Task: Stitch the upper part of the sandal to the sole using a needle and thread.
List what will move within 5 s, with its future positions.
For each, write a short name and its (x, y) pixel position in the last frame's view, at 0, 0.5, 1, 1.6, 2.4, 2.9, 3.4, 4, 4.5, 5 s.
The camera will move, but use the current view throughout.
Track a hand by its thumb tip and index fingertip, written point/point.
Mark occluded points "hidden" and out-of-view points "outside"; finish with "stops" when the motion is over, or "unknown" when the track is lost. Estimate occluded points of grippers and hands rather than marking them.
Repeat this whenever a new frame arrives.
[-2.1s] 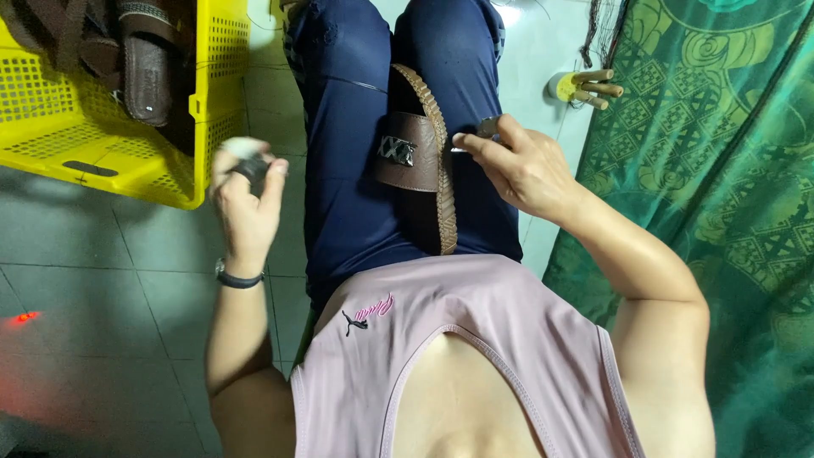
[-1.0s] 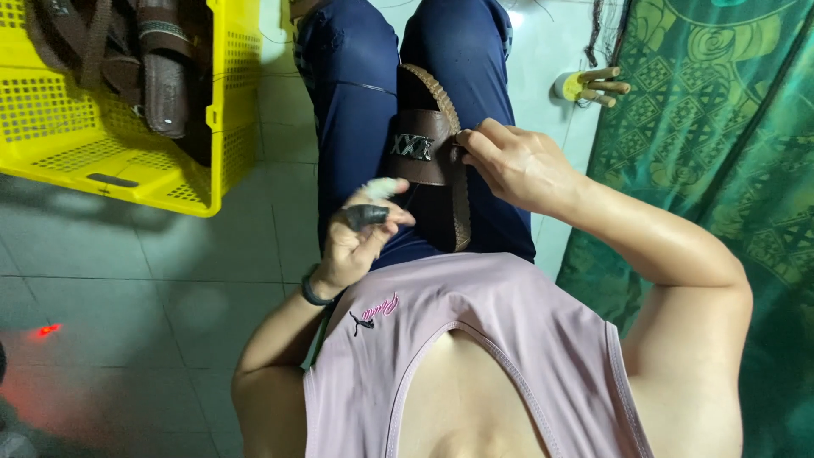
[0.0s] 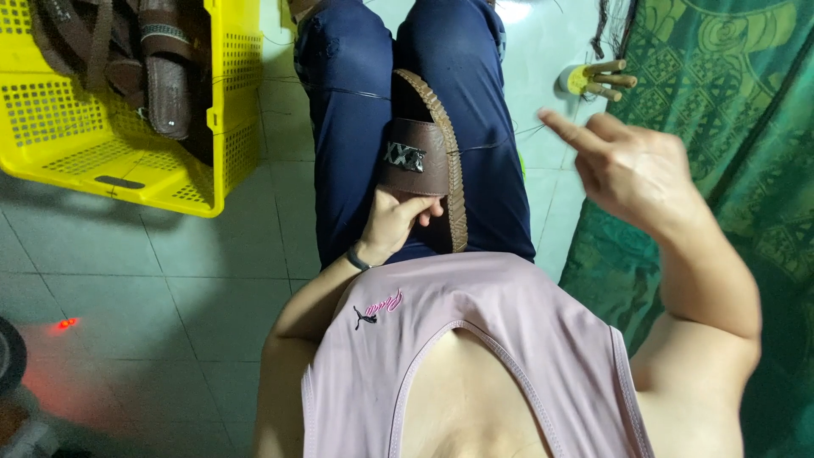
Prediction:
brown sandal with metal ornament: (425, 159) (421, 156) (421, 156) (421, 156) (421, 156) (435, 145) (428, 147) stops
wooden-handled stitching awl: (478, 152) (486, 150) (491, 155) (496, 160) (488, 135) (530, 128) (468, 141) (465, 145) (478, 132) (488, 181)
thin stitching thread: (490, 145) (363, 94) (355, 102) (358, 91) (355, 84) (354, 81) (354, 81) (362, 88) (363, 85) (475, 131)
left hand: (435, 199)/(436, 203) (416, 215)/(416, 198) (214, 183)/(208, 168) (387, 206)/(403, 204) (331, 176)/(270, 118) (458, 194)/(450, 96) (426, 169)/(415, 120) (424, 206)/(429, 199) (435, 185)/(437, 189) (437, 215)/(432, 224)
right hand: (572, 152)/(535, 116) (473, 159)/(472, 147) unknown

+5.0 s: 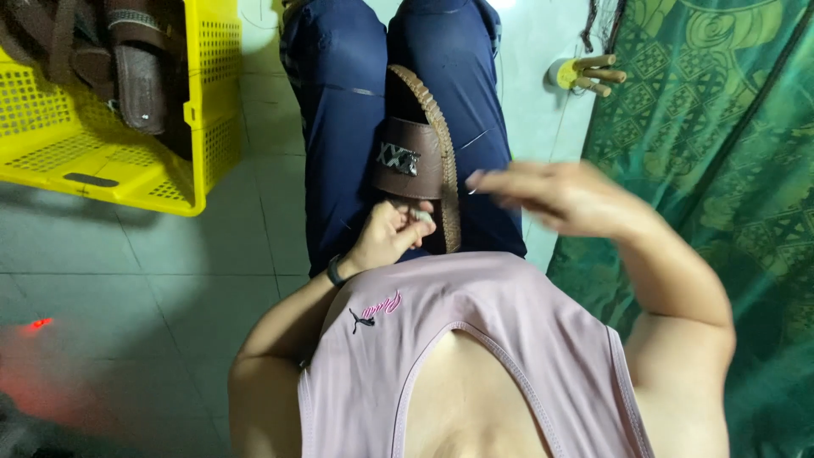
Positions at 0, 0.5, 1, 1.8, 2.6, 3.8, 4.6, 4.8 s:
wooden-handled stitching awl: (483, 192) (514, 198) (542, 203) (484, 164) (487, 150) (467, 148) (462, 142) (460, 145)
thin stitching thread: (471, 141) (473, 141) (356, 93) (356, 91) (352, 89) (353, 89) (428, 213) (436, 201)
left hand: (430, 221)/(425, 230) (405, 218)/(403, 207) (386, 215)/(387, 211) (386, 244)/(403, 243) (402, 213)/(389, 209) (380, 195)/(374, 191) (412, 247)/(420, 255) (428, 240)/(438, 240)
right hand: (514, 190)/(476, 179) (481, 174)/(461, 162) (524, 190)/(519, 193) (463, 168)/(453, 138) (467, 151)/(461, 135) (459, 156)/(459, 136) (477, 144)/(460, 132) (477, 145)/(457, 130)

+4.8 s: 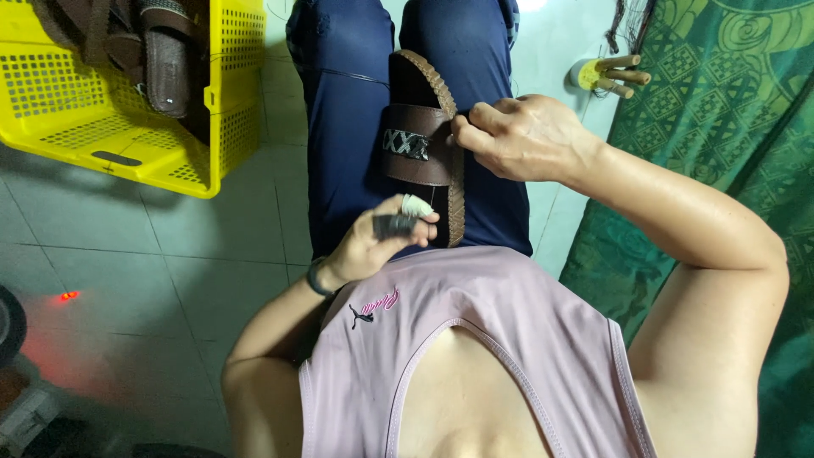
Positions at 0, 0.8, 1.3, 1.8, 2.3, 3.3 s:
wooden-handled stitching awl: (459, 140) (473, 137) (482, 135) (468, 136) (454, 136) (462, 128)
thin stitching thread: (432, 195) (359, 80) (357, 77) (353, 77) (358, 77) (360, 80)
left hand: (422, 233)/(431, 233) (425, 184)/(424, 182) (345, 201)/(350, 184) (455, 193)/(437, 98) (375, 182)/(364, 179) (432, 180)/(431, 177)
right hand: (476, 141)/(457, 125) (518, 127)/(478, 108) (485, 144)/(450, 130) (489, 144)/(449, 124) (461, 139)/(459, 129) (470, 143)/(445, 126)

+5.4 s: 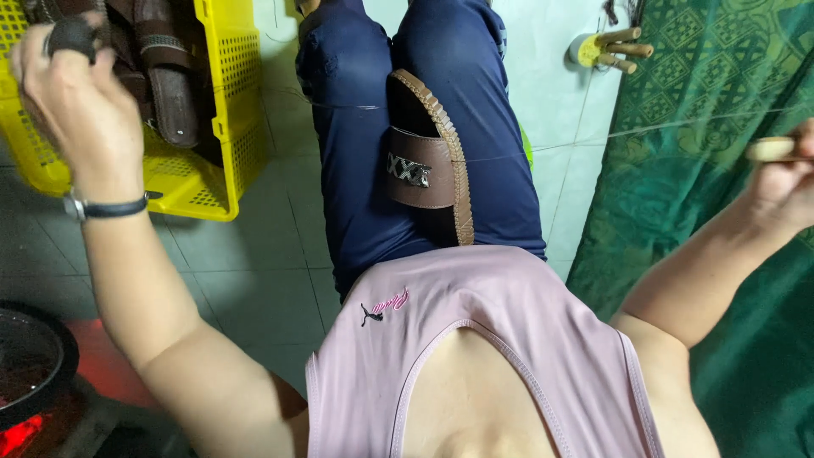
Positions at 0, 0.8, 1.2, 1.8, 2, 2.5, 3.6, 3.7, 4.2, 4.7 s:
brown sandal with metal ornament: (429, 165) (429, 165) (429, 165) (443, 154) (446, 148) (430, 142) (422, 135) (423, 139) (429, 154) (424, 144)
wooden-handled stitching awl: hidden (506, 152) (494, 139) (540, 123) (557, 117) (478, 137) (466, 138) (466, 140) (471, 145) hidden
thin stitching thread: (560, 145) (436, 121) (369, 108) (366, 102) (366, 102) hidden hidden hidden hidden (479, 129)
left hand: (120, 53)/(121, 17) (419, 88)/(423, 119) (318, 39)/(312, 32) (463, 179)/(450, 105) (467, 160)/(455, 99) (431, 188)/(435, 88) (427, 101)/(421, 104) (419, 98)/(407, 108) (416, 130)/(410, 115) (402, 88)/(384, 98)

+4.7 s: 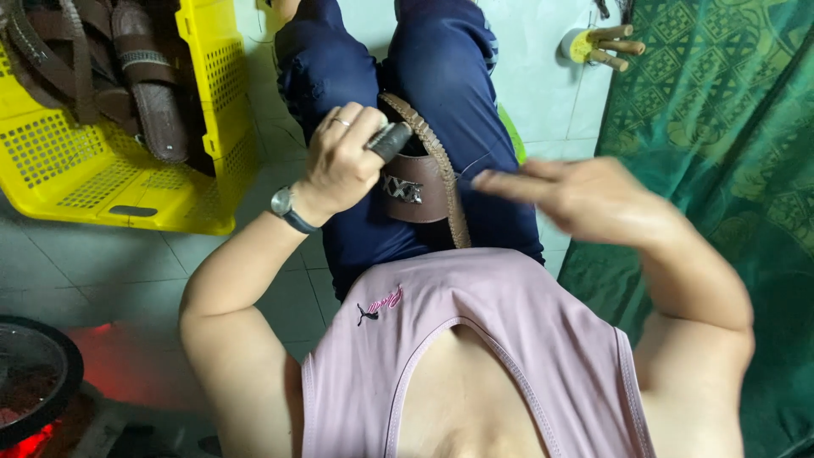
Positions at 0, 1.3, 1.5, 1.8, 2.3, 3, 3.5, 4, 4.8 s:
wooden-handled stitching awl: hidden (487, 171) (502, 182) (495, 173) (490, 167) (457, 167) (461, 167) hidden hidden
thin stitching thread: (474, 163) hidden hidden hidden hidden (509, 91) (523, 88) hidden hidden
left hand: (399, 129)/(381, 139) (391, 159)/(367, 172) (418, 152)/(436, 158) (404, 30)/(412, 72) (420, 222)/(406, 141) (402, 164)/(381, 142) (421, 139)/(418, 140) (410, 145)/(407, 139) (346, 150)/(352, 151)
right hand: (549, 200)/(484, 180) (471, 201)/(463, 142) (472, 176)/(463, 174) (462, 171)/(453, 170) (484, 174)/(447, 159) (457, 169)/(452, 155) (464, 172)/(456, 153) (513, 171)/(476, 142) (517, 173)/(516, 169)

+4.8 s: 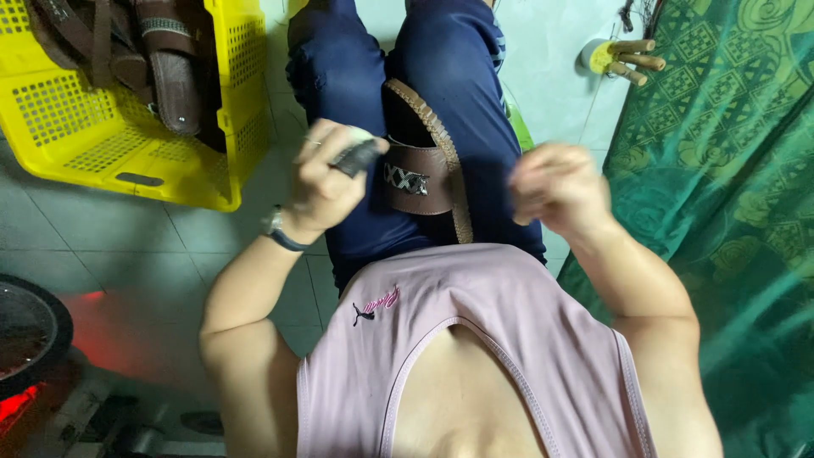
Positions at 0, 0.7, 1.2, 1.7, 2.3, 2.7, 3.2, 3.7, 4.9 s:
brown sandal with metal ornament: (426, 170) (426, 170) (426, 170) (440, 169) (439, 162) (433, 164) (432, 155) (437, 171) (433, 168)
wooden-handled stitching awl: hidden (505, 173) (502, 163) (511, 149) (526, 153) (480, 154) (475, 153) (490, 150) (556, 213)
thin stitching thread: hidden hidden (403, 114) hidden hidden hidden hidden hidden (483, 174)
left hand: (361, 142)/(367, 143) (416, 155)/(413, 172) (343, 45)/(351, 80) (451, 213)/(434, 134) (467, 169)/(430, 120) (412, 153)/(397, 127) (436, 135)/(432, 136) (427, 149)/(417, 140) (383, 133)/(388, 142)
right hand: (529, 175)/(527, 171) (479, 175)/(469, 152) (485, 165)/(476, 153) (501, 159)/(465, 147) (472, 156)/(451, 135) (480, 157)/(481, 141) (473, 156)/(467, 142) (479, 155)/(466, 136) (533, 210)/(529, 205)

